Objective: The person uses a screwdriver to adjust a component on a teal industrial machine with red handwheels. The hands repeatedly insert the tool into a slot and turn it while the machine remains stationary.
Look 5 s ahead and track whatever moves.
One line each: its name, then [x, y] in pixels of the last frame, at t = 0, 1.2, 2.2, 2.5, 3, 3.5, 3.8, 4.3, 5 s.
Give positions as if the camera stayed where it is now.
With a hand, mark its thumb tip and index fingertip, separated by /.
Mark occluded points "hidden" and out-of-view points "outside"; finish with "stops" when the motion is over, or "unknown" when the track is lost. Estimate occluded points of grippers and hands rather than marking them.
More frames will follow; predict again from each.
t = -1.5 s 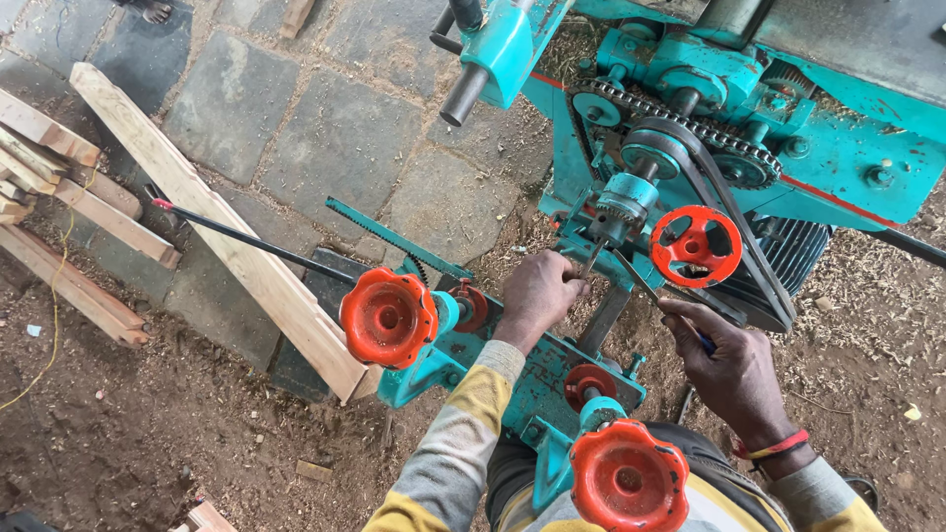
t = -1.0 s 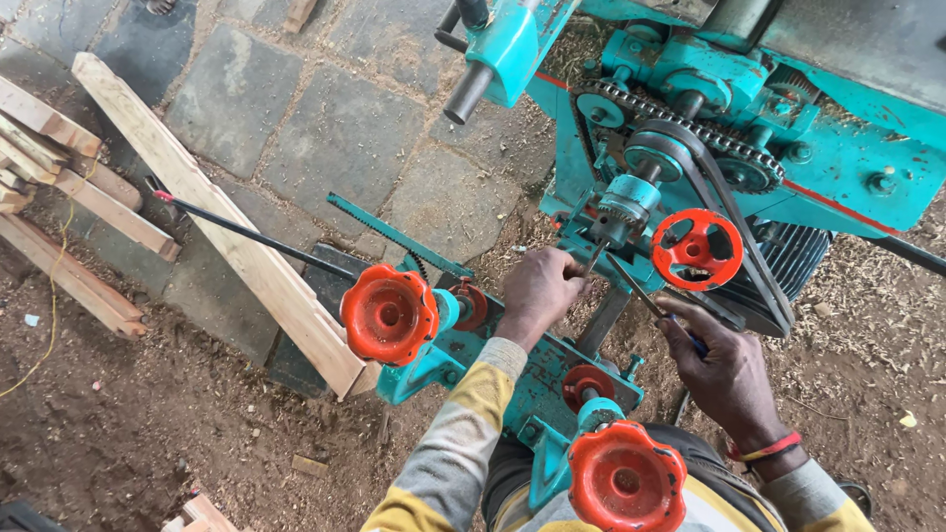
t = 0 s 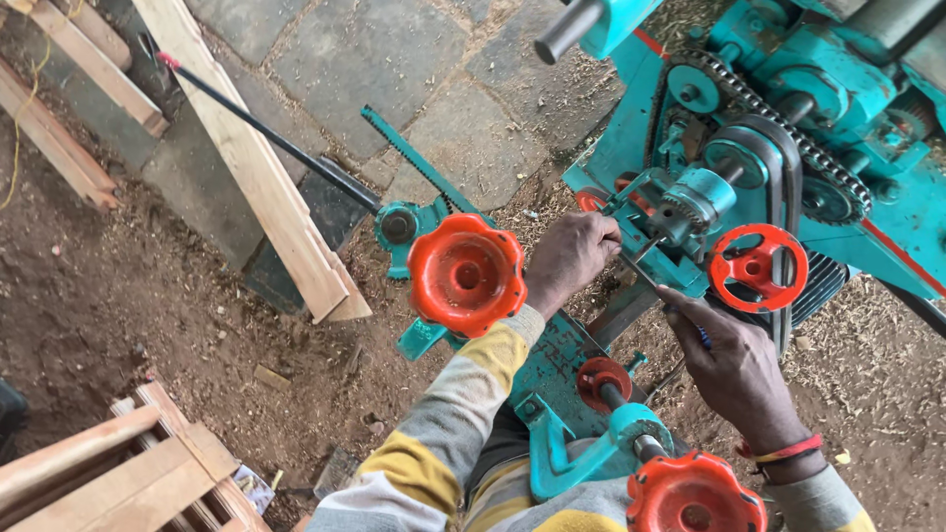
blue-handled metal file: [661, 294] [656, 319] [658, 315] [655, 310] [657, 331] [657, 324] [652, 306] [652, 332] [649, 274]
left hand: [625, 249]/[619, 243] [609, 272]/[611, 277] [615, 255]/[614, 265] [616, 256]/[615, 265] [613, 280]/[619, 286] [617, 268]/[620, 271] [618, 249]/[616, 254] [613, 283]/[620, 274] [618, 235]/[617, 241]
right hand: [671, 322]/[662, 292] [668, 353]/[659, 317] [662, 342]/[658, 310] [662, 349]/[659, 309] [662, 365]/[656, 327] [657, 361]/[661, 322] [656, 348]/[655, 309] [652, 364]/[654, 325] [656, 326]/[653, 288]

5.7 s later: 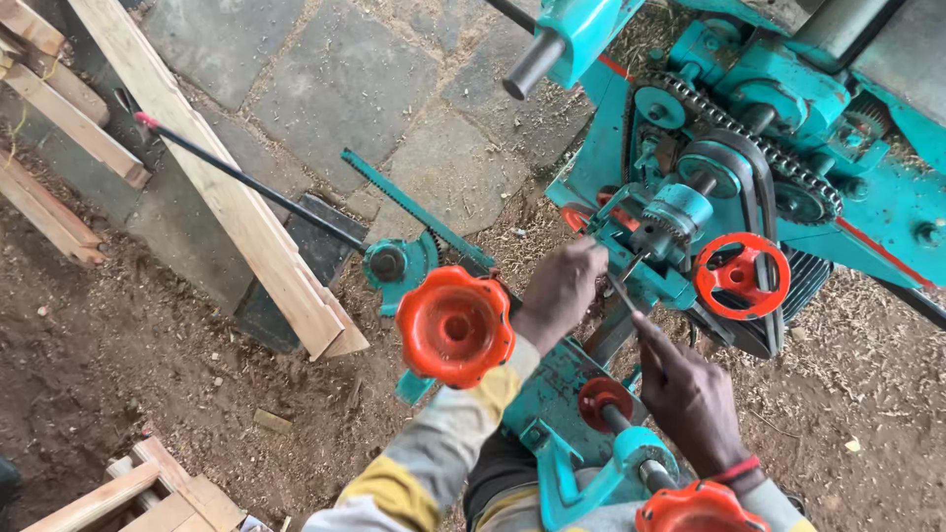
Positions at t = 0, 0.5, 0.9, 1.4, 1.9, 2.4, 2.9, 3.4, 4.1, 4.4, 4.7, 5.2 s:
blue-handled metal file: [633, 310] [637, 335] [631, 289] [629, 305] [637, 328] [645, 340] [644, 351] [640, 355] [627, 287] [716, 310] stops
left hand: [600, 287]/[599, 292] [601, 281]/[603, 287] [596, 244]/[599, 251] [594, 257]/[595, 268] [596, 281]/[600, 282] [602, 290]/[602, 298] [601, 302]/[606, 309] [595, 312]/[600, 314] [591, 236]/[591, 244] [631, 310]/[605, 288] [628, 306]/[611, 287] [616, 301]/[605, 291]
right hand: [647, 373]/[644, 332] [644, 371]/[643, 334] [645, 329]/[639, 298] [646, 344]/[637, 312] [644, 362]/[637, 325] [651, 380]/[649, 345] [652, 381]/[646, 346] [650, 388]/[645, 354] [637, 312]/[632, 287] [723, 345]/[726, 310] [726, 341]/[728, 307] [720, 349]/[722, 314]

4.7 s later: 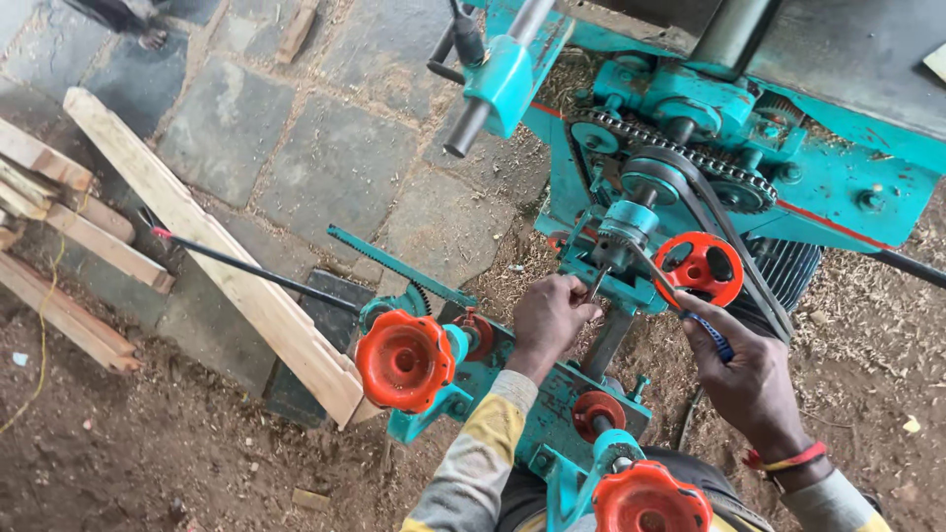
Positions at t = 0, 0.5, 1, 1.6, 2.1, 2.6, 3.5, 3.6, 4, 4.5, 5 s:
blue-handled metal file: [677, 297] [676, 300] [648, 359] [641, 359] [650, 363] [643, 340] [618, 326] [624, 329] [605, 312] [600, 300] [590, 293]
left hand: [603, 309]/[585, 295] [592, 307]/[581, 299] [664, 234]/[620, 211] [656, 242]/[626, 221] [668, 239]/[661, 233] [666, 238]/[634, 229] [583, 298]/[580, 291] [583, 291]/[581, 286] [574, 285]/[576, 283] [554, 262]/[562, 265] [546, 256]/[551, 260]
right hand: [687, 326]/[683, 294] [686, 335]/[682, 302] [658, 386]/[651, 353] [661, 396]/[651, 357] [667, 397]/[660, 361] [656, 368]/[654, 337] [638, 360]/[625, 325] [641, 356]/[632, 327] [625, 339]/[610, 312] [621, 328]/[609, 307] [610, 321]/[598, 299]

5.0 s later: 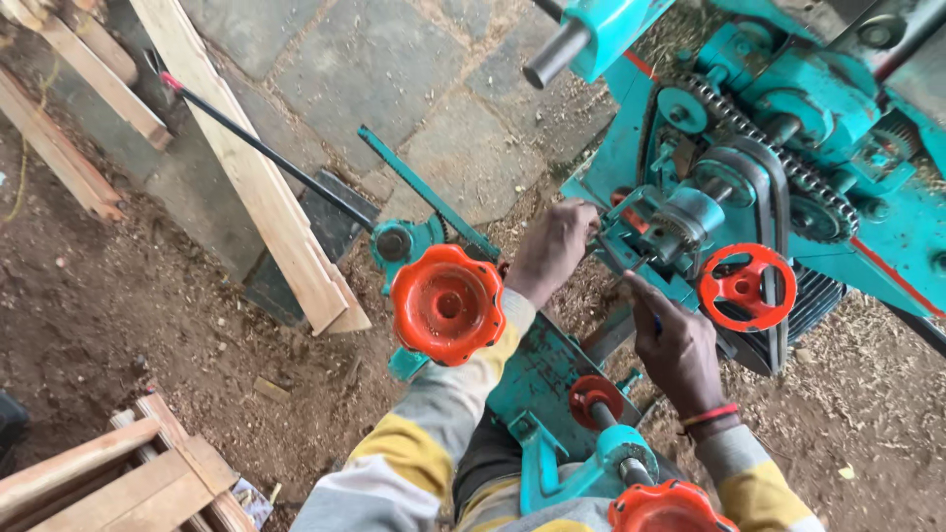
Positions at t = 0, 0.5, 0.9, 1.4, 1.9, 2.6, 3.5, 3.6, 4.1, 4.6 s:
blue-handled metal file: [624, 272] [626, 272] [623, 273] [624, 272] [628, 276] [634, 340] [633, 299] [637, 337] [643, 331] [646, 337]
left hand: [585, 222]/[589, 228] [592, 224]/[593, 229] [592, 221]/[590, 238] [593, 219]/[590, 232] [598, 224]/[599, 226] [597, 287]/[596, 291] [598, 254]/[598, 265] [601, 284]/[605, 285] [602, 280]/[610, 280] [605, 282]/[607, 290]
right hand: [636, 307]/[631, 281] [639, 310]/[634, 283] [637, 312]/[632, 283] [634, 309]/[629, 280] [638, 313]/[635, 285] [643, 369]/[639, 334] [642, 340]/[639, 307] [647, 365]/[643, 329] stops

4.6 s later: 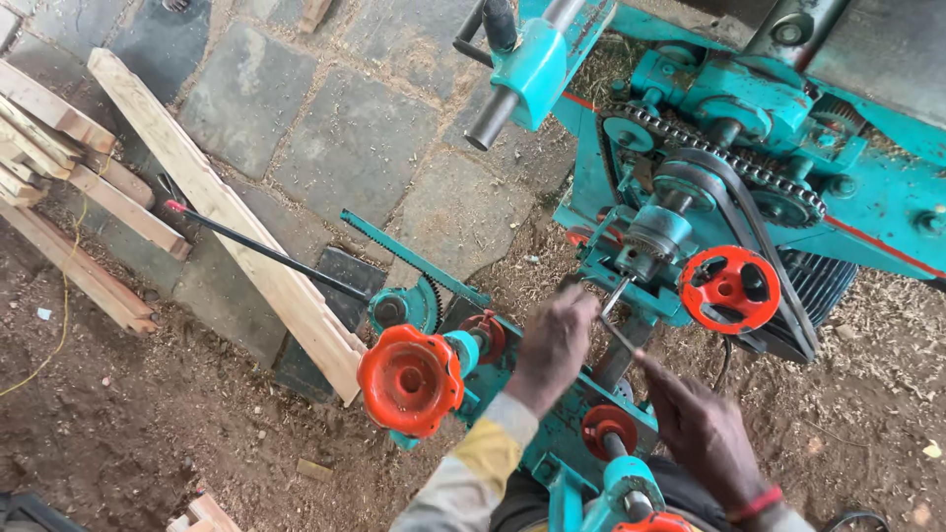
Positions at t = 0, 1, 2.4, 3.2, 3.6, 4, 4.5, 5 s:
blue-handled metal file: [634, 352] [630, 351] [620, 317] [614, 303] [625, 350] [626, 346] [622, 337] [650, 290]
left hand: [585, 302]/[588, 309] [585, 303]/[585, 299] [572, 267]/[579, 280] [573, 262]/[577, 269] [577, 302]/[582, 305] [582, 296]/[585, 304] [573, 292]/[580, 294] [579, 262]/[577, 265]
right hand: [647, 384]/[636, 346] [644, 386]/[633, 347] [634, 356]/[627, 324] [632, 340]/[623, 309] [636, 379]/[627, 344] [638, 378]/[628, 342] [635, 373]/[627, 340] [663, 325]/[659, 292]

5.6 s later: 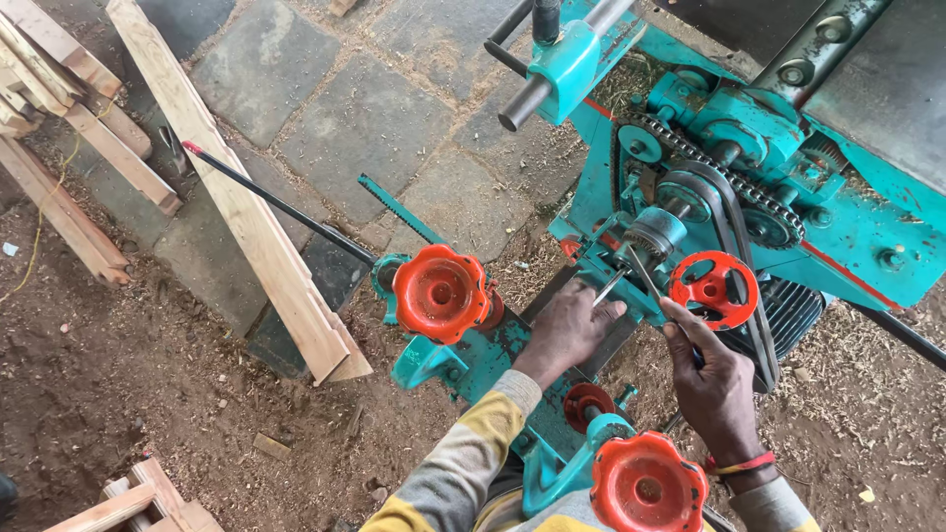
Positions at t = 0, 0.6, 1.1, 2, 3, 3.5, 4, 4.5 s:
blue-handled metal file: [661, 299] [656, 309] [652, 310] [650, 310] [648, 311] [662, 327] hidden hidden
left hand: [626, 306]/[600, 298] [606, 302]/[591, 295] [601, 299]/[587, 299] [601, 302]/[581, 299] [599, 300]/[581, 298] [643, 286]/[638, 256] [664, 312]/[663, 256] [685, 351]/[692, 299]
right hand: [668, 330]/[671, 300] [665, 340]/[666, 311] [662, 340]/[664, 311] [656, 339]/[656, 311] [656, 340]/[656, 313] [658, 341]/[658, 315] [670, 362]/[671, 340] [686, 399]/[690, 375]

